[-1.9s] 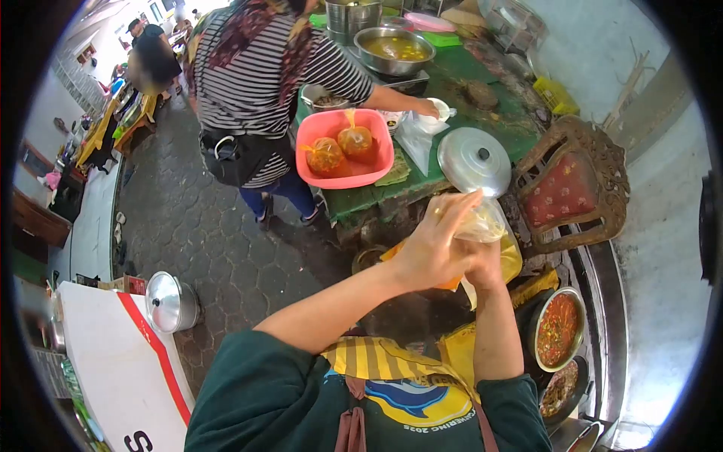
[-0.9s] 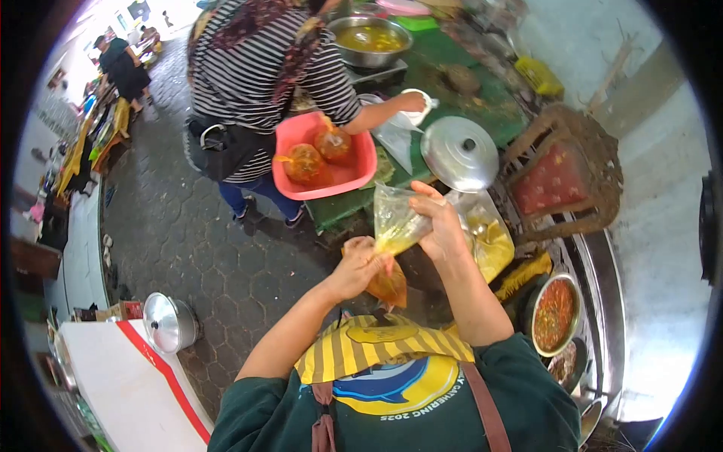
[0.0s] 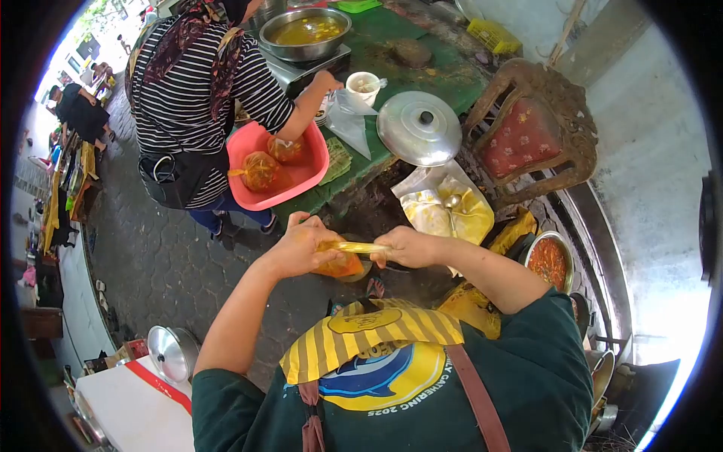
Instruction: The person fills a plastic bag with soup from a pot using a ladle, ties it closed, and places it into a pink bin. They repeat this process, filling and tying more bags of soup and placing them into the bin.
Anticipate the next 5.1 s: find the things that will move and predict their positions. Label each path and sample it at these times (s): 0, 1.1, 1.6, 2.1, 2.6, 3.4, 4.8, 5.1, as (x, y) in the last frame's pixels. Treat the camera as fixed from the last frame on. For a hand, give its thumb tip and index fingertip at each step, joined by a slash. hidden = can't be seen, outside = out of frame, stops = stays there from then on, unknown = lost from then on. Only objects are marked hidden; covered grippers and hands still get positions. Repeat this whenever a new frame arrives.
plastic bag of orange soup: (339, 262) (516, 101) (364, 168) (351, 156) (351, 152) (352, 162) stops
left hand: (338, 257)/(340, 248) (531, 68)/(515, 64) (366, 136)/(363, 133) (352, 156)/(348, 149) (357, 151)/(354, 145) (346, 144)/(344, 140) (345, 140)/(346, 141) (339, 134)/(341, 136)
right hand: (376, 258)/(385, 262) (478, 76)/(472, 78) (375, 138)/(377, 145) (360, 142)/(360, 145) (359, 139)/(357, 140) (354, 146)/(352, 146) (352, 142)/(349, 144) (348, 160)/(347, 158)

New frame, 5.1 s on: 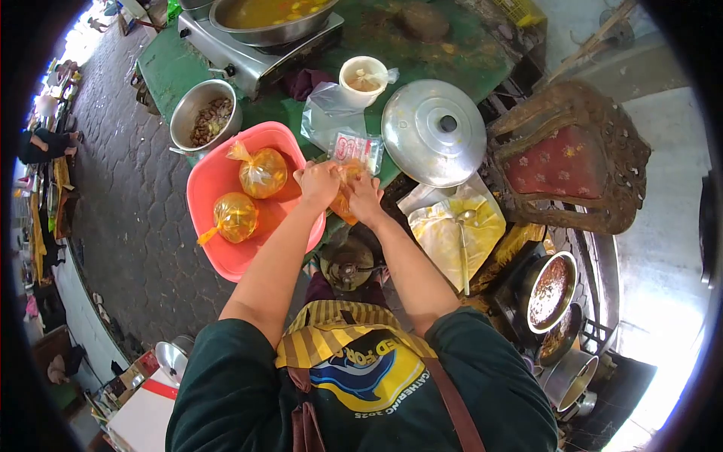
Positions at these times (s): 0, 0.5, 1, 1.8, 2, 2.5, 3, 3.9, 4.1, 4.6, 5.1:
plastic bag of orange soup: (345, 192) (363, 202) (297, 219) (282, 204) (275, 212) (275, 212) (274, 217) (292, 235) stops
empty clear plastic bag: (330, 116) (330, 116) (330, 116) (327, 114) (331, 116) (327, 113) (409, 232) (403, 366) (400, 385) (421, 412) (441, 402)
left hand: (334, 169)/(336, 170) (355, 179)/(363, 183) (268, 206)/(273, 202) (302, 235)/(299, 217) (253, 285)/(246, 264) (255, 286)/(249, 264) (268, 226)/(276, 227) (342, 320)/(371, 298) (331, 351)/(380, 341) (401, 400)/(411, 396) (434, 397)/(435, 394)
right hand: (347, 192)/(344, 187) (367, 196)/(363, 191) (281, 229)/(269, 201) (331, 110)/(332, 101) (332, 102)/(335, 99) (331, 105)/(331, 97) (427, 323)/(433, 313) (398, 412)/(405, 411) (400, 448)/(408, 447) outside outside

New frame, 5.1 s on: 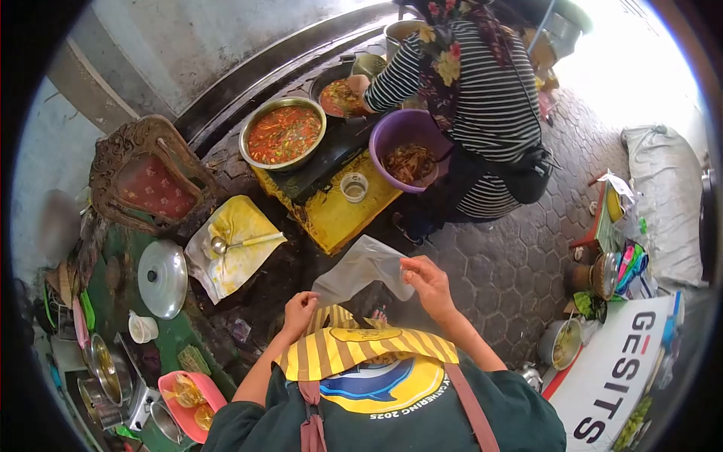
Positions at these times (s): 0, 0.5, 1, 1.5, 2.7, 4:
empty clear plastic bag: (364, 269) (334, 213) (311, 184) (312, 179) (291, 180) (299, 180)
left hand: (314, 300)/(316, 296) (288, 230)/(291, 228) (256, 206)/(258, 203) (268, 210)/(267, 202) (303, 171)/(297, 172) (267, 169)/(279, 171)
right hand: (409, 274)/(403, 264) (366, 205)/(361, 198) (363, 162)/(360, 159) (363, 159)/(359, 159) (297, 193)/(304, 190) (325, 166)/(319, 169)

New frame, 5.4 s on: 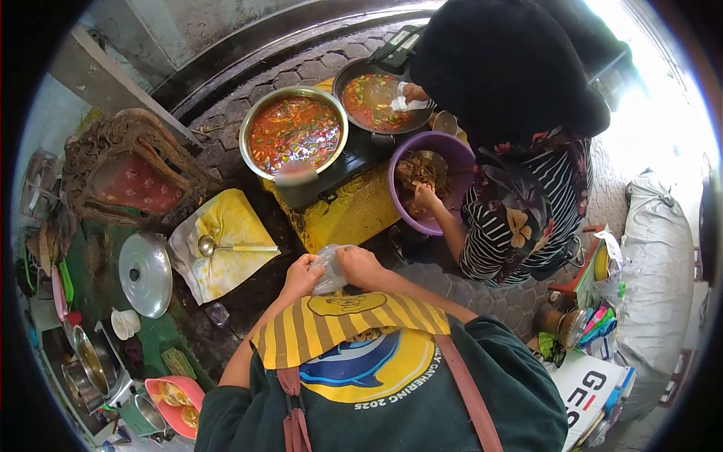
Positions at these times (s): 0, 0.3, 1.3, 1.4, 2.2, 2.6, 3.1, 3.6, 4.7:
empty clear plastic bag: (329, 268) (326, 269) (260, 310) (258, 316) (223, 287) (235, 286) (265, 260) (272, 221) (268, 245)
metal ladle with yellow handle: (236, 247) (236, 247) (225, 245) (227, 246) (325, 124) (400, 105) (406, 74) (397, 97) (397, 79)
left hand: (322, 268)/(319, 262) (319, 269)/(316, 263) (249, 319)/(250, 320) (247, 325)/(249, 325) (210, 295)/(210, 293) (223, 298)/(221, 297) (249, 272)/(246, 271) (258, 227)/(254, 226) (257, 255)/(255, 252)
right hand: (348, 266)/(346, 260) (345, 268)/(342, 261) (269, 252)/(269, 238) (270, 255)/(271, 242) (354, 168)/(359, 161) (413, 127)/(415, 128) (415, 100)/(418, 99) (403, 119)/(406, 123) (400, 101)/(404, 99)

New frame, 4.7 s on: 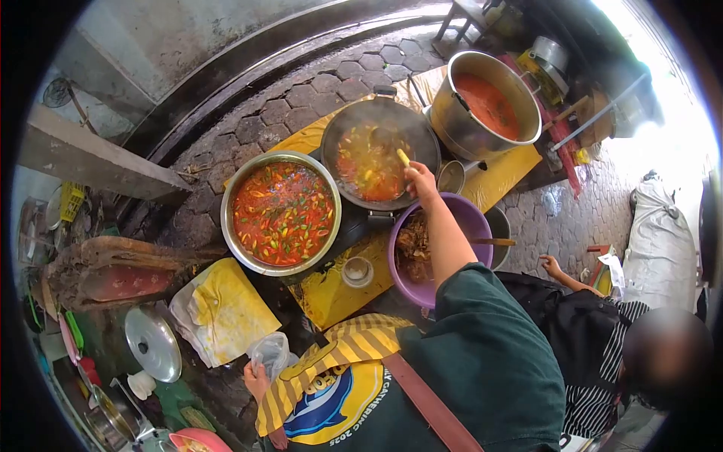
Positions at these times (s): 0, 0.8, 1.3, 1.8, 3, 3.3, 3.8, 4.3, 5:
empty clear plastic bag: (270, 353) (269, 361) (268, 359) (260, 360) (239, 320) (217, 318) (216, 361) stops
metal ladle with yellow handle: (400, 153) (388, 171) (395, 171) (411, 178) (257, 317) (232, 319) (235, 358) (246, 367) (240, 369)
left hand: (261, 365)/(258, 359) (259, 374)/(255, 369) (256, 369)/(253, 364) (247, 355)/(242, 348) (293, 326)/(266, 298) (263, 324)/(245, 312) (243, 388)/(242, 386) (254, 401)/(254, 397) (245, 403)/(244, 398)
right hand: (403, 174)/(408, 167) (397, 183)/(397, 174) (398, 186)/(401, 177) (423, 197)/(428, 186) (286, 351)/(285, 340) (256, 369)/(247, 350) (312, 301)/(279, 289) (300, 301)/(266, 293) outside

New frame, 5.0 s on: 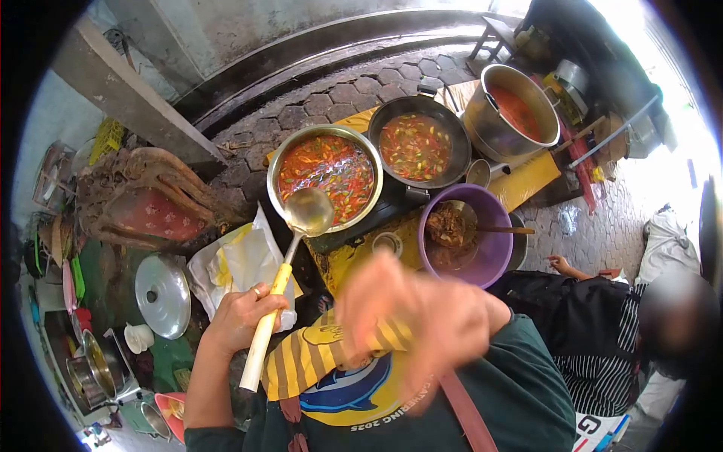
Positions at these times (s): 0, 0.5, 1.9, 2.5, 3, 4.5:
empty clear plastic bag: (260, 262) (262, 267) (307, 283) (261, 359) (276, 412) (300, 327)
metal ladle with yellow handle: (285, 271) (285, 276) (441, 163) (303, 260) (241, 300) (270, 265)
clear plastic mug with dark stripes: (387, 244) (387, 244) (387, 244) (387, 244) (387, 244) (439, 182)
left hand: (277, 316)/(280, 305) (282, 324)/(288, 313) (314, 274)/(310, 263) (287, 351)/(281, 345) (277, 408)/(273, 403) (313, 330)/(309, 323)
right hand: (426, 369)/(412, 392) (359, 238)/(334, 227) (433, 204)/(433, 202) (351, 254)/(346, 251) (269, 313)/(263, 303) (424, 154)/(422, 155)

